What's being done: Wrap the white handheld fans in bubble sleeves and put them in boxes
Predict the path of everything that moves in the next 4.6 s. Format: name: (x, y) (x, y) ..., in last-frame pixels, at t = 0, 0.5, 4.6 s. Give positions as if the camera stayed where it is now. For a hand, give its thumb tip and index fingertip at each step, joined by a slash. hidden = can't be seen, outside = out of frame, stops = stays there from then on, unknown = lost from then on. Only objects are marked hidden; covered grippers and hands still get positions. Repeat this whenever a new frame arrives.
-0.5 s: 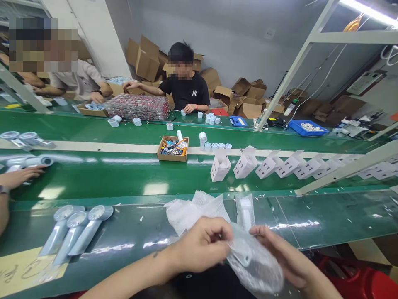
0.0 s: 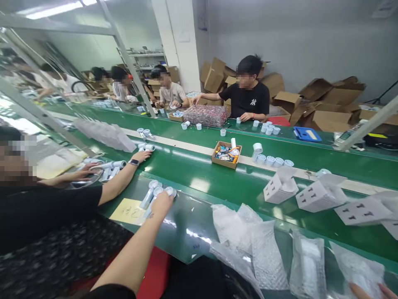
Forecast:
white handheld fan: (346, 298) (354, 278) (354, 278)
white handheld fan: (163, 201) (216, 199) (343, 287)
white handheld fan: (152, 203) (152, 203) (168, 203)
clear bubble sleeve: outside (352, 282) (352, 282)
left hand: (176, 197)/(173, 199) (216, 204)/(211, 214) (175, 203)/(175, 210)

